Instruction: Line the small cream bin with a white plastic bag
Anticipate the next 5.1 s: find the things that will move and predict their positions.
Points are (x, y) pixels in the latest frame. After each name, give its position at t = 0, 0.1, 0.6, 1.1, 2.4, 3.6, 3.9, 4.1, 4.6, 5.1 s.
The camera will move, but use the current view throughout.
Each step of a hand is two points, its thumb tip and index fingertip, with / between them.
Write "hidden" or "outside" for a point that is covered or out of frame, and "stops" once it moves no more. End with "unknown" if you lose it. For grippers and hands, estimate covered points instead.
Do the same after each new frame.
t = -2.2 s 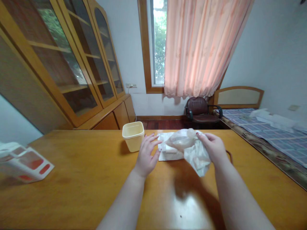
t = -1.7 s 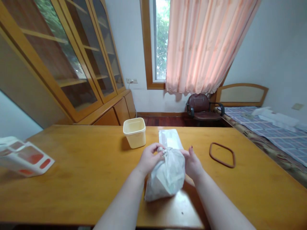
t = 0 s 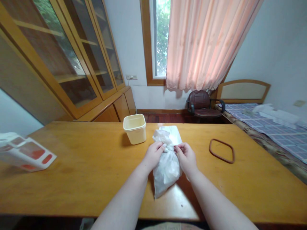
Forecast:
white plastic bag: (166, 166) (166, 166) (167, 168) (168, 166) (169, 168) (172, 166) (174, 163) (174, 164) (173, 158) (172, 163)
left hand: (165, 145)/(163, 152) (165, 145)/(162, 152) (169, 147)/(169, 154) (165, 144)/(163, 152) (167, 146)/(168, 153) (166, 145)/(166, 152) (165, 145)/(167, 148) (166, 144)/(169, 146) (161, 141)/(164, 143) (165, 145)/(167, 151)
right hand: (176, 146)/(175, 148) (174, 148)/(174, 146) (172, 152)/(170, 151) (180, 146)/(179, 147) (175, 150)/(173, 149) (179, 147)/(178, 148) (186, 141)/(182, 142) (175, 152)/(177, 140) (191, 138)/(188, 138) (173, 151)/(174, 144)

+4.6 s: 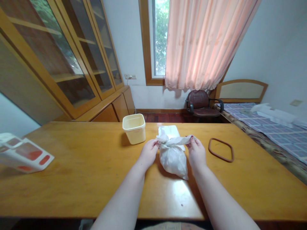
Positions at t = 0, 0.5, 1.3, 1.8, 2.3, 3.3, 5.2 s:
white plastic bag: (173, 157) (172, 163) (172, 154) (174, 153) (171, 156) (163, 154) (159, 148)
left hand: (160, 141)/(164, 143) (165, 145)/(167, 150) (158, 143)/(160, 142) (167, 151)/(163, 135) (152, 137)/(151, 134) (145, 134)/(144, 133) (145, 133)/(143, 128)
right hand: (191, 138)/(188, 137) (173, 150)/(174, 143) (190, 137)/(189, 138) (186, 141)/(187, 138) (208, 142)/(209, 138) (193, 137)/(193, 137) (193, 138)/(190, 133)

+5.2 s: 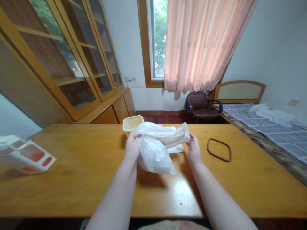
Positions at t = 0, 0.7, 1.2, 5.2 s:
white plastic bag: (158, 148) (132, 110) (134, 116) (179, 144)
left hand: (144, 134)/(142, 129) (122, 107)/(122, 103) (123, 112)/(124, 108) (148, 150)/(150, 146)
right hand: (191, 138)/(188, 134) (190, 139)/(186, 135) (190, 139)/(185, 136) (188, 127)/(179, 132)

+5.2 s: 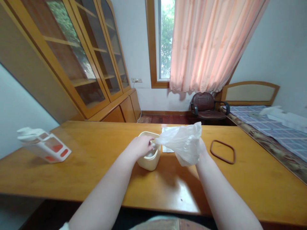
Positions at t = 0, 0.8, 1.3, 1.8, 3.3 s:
white plastic bag: (181, 143) (172, 140) (158, 144) (148, 147) (154, 161)
left hand: (151, 147)/(154, 143) (156, 147)/(153, 136) (122, 136)/(135, 133) (123, 144)/(124, 141) (141, 174)/(136, 150)

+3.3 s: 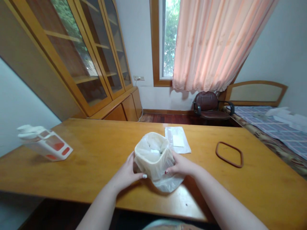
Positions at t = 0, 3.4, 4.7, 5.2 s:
white plastic bag: (157, 162) (158, 169) (163, 166) (163, 166)
brown bin rim ring: (229, 155) (229, 155) (226, 154) (221, 148)
left hand: (144, 176)/(139, 151) (151, 178)/(150, 160) (148, 164)/(147, 148) (147, 162)/(149, 151)
right hand: (167, 172)/(163, 150) (161, 167)/(159, 154) (236, 156)/(238, 159) (233, 151)/(233, 153)

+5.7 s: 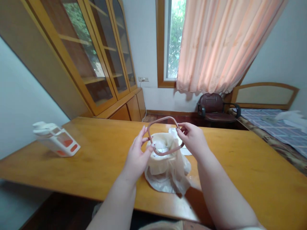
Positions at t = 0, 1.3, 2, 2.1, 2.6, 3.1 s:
brown bin rim ring: (166, 136) (163, 145) stops
left hand: (153, 143)/(144, 127) (151, 145)/(152, 133) (150, 145)/(151, 134) (150, 145)/(151, 134) (150, 146)/(152, 135) (161, 149)/(159, 135)
right hand: (178, 130)/(176, 127) (174, 137)/(171, 137) (172, 135)/(169, 133) (172, 136)/(168, 134) (172, 136)/(169, 134) (165, 143)/(165, 132)

